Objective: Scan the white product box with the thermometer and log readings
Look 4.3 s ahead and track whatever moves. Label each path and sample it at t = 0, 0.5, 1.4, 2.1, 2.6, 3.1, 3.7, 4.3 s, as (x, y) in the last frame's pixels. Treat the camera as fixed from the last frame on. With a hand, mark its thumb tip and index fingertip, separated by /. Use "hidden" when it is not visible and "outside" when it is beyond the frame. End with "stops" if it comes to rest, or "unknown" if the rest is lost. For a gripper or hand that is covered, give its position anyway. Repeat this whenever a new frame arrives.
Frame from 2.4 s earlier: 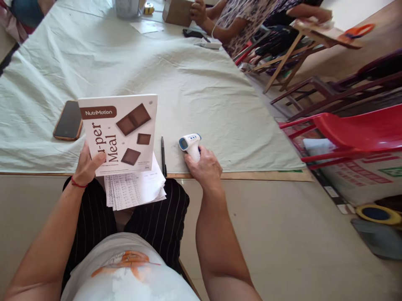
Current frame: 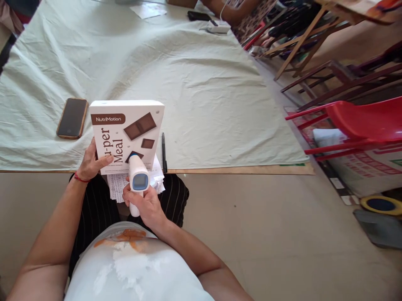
white and blue infrared thermometer: (138, 180) (137, 181) (137, 181) (137, 181) (138, 181) (185, 147) (196, 140) (199, 146)
black pen: (164, 152) (164, 152) (164, 152) (164, 152) (164, 152) (164, 152) (164, 152) (176, 146)
right hand: (124, 192)/(127, 187) (122, 192)/(127, 189) (123, 193)/(127, 188) (123, 194)/(127, 188) (123, 193)/(127, 189) (174, 156)/(177, 149) (187, 143)/(192, 136) (176, 143)/(168, 133)

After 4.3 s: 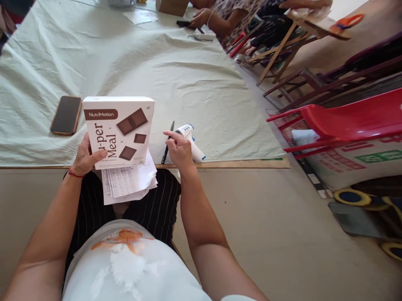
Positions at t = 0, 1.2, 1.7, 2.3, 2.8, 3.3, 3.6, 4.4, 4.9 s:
white NutriMotion product box: (119, 132) (108, 105) (121, 99) stops
black pen: (168, 142) (159, 147) (157, 143) (155, 143) (151, 137) (150, 145) stops
left hand: (107, 152)/(103, 134) (99, 133)/(84, 117) (111, 124)/(101, 109) (124, 154)/(121, 143) stops
right hand: (168, 140)/(161, 131) (139, 143)/(139, 139) (136, 143)/(136, 141) (136, 143)/(136, 142) (132, 143)/(134, 141) (133, 145)/(134, 147) stops

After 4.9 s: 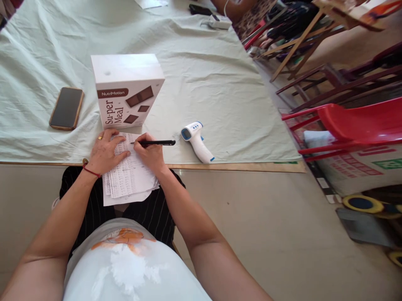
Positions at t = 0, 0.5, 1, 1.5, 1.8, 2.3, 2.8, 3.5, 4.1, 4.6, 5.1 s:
black pen: (153, 143) (155, 142) (155, 142) (154, 142) (154, 143) (156, 142) (156, 141) (156, 142) (156, 141) (163, 146) (148, 148)
right hand: (136, 142)/(138, 145) (137, 142)/(138, 144) (137, 142)/(138, 144) (137, 142)/(138, 144) (137, 142)/(138, 144) (139, 141)/(140, 144) (139, 142)/(140, 144) (139, 141)/(140, 144) (139, 141)/(139, 143) (147, 133)/(143, 133) (143, 141)/(139, 136)

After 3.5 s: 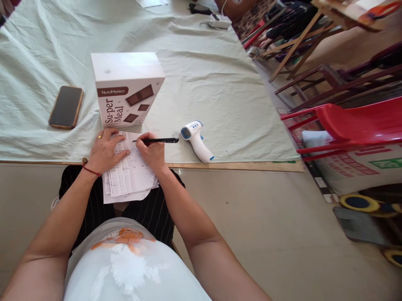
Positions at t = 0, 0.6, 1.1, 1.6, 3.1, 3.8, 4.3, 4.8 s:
white NutriMotion product box: (128, 91) (128, 91) (128, 91) hidden (128, 87) (131, 86) (135, 85) (127, 86)
black pen: (156, 140) (156, 140) (163, 145) (148, 147) (158, 137) stops
right hand: (139, 140)/(139, 143) (138, 140)/(139, 143) (147, 132)/(143, 132) (142, 140)/(138, 135) (162, 128)/(151, 121) (164, 131)/(156, 118) (164, 133)/(160, 121) (160, 134)/(154, 121)

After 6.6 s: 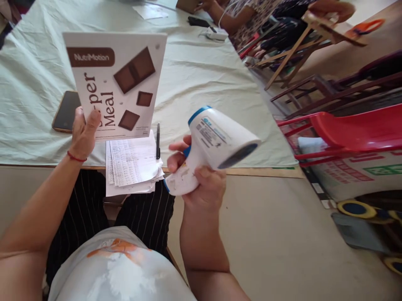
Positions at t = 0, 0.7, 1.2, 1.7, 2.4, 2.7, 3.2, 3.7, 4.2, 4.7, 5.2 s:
white NutriMotion product box: (117, 87) (132, 145) stops
white and blue infrared thermometer: (205, 153) (149, 196) (148, 195) (146, 194) stops
left hand: (93, 111)/(97, 107) (115, 157)/(111, 149) (118, 163)/(110, 150) (119, 164)/(112, 152) (119, 165)/(112, 153) (119, 165)/(112, 153) (118, 164)/(111, 152) (118, 165)/(111, 152) (122, 170)/(113, 153) stops
right hand: (191, 163)/(177, 142) (132, 208)/(135, 200) (131, 204)/(131, 193) (129, 203)/(132, 205) stops

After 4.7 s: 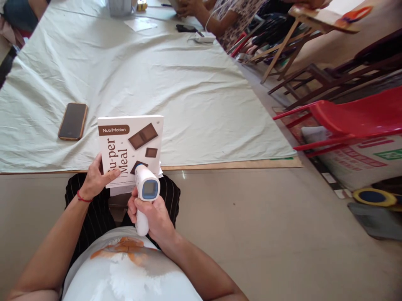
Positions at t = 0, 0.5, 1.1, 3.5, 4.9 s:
white NutriMotion product box: (130, 150) (130, 149) (121, 146) hidden (113, 107)
white and blue infrared thermometer: (145, 193) (145, 193) (200, 138) (200, 143) (200, 143)
black pen: hidden hidden (153, 143) (157, 133) (157, 133)
left hand: (123, 170)/(115, 158) (123, 170)/(115, 157) (113, 163)/(107, 152) unknown
right hand: (130, 201)/(135, 206) (129, 202)/(135, 206) (193, 143)/(199, 141) (139, 138)/(141, 138) (143, 143)/(143, 144)

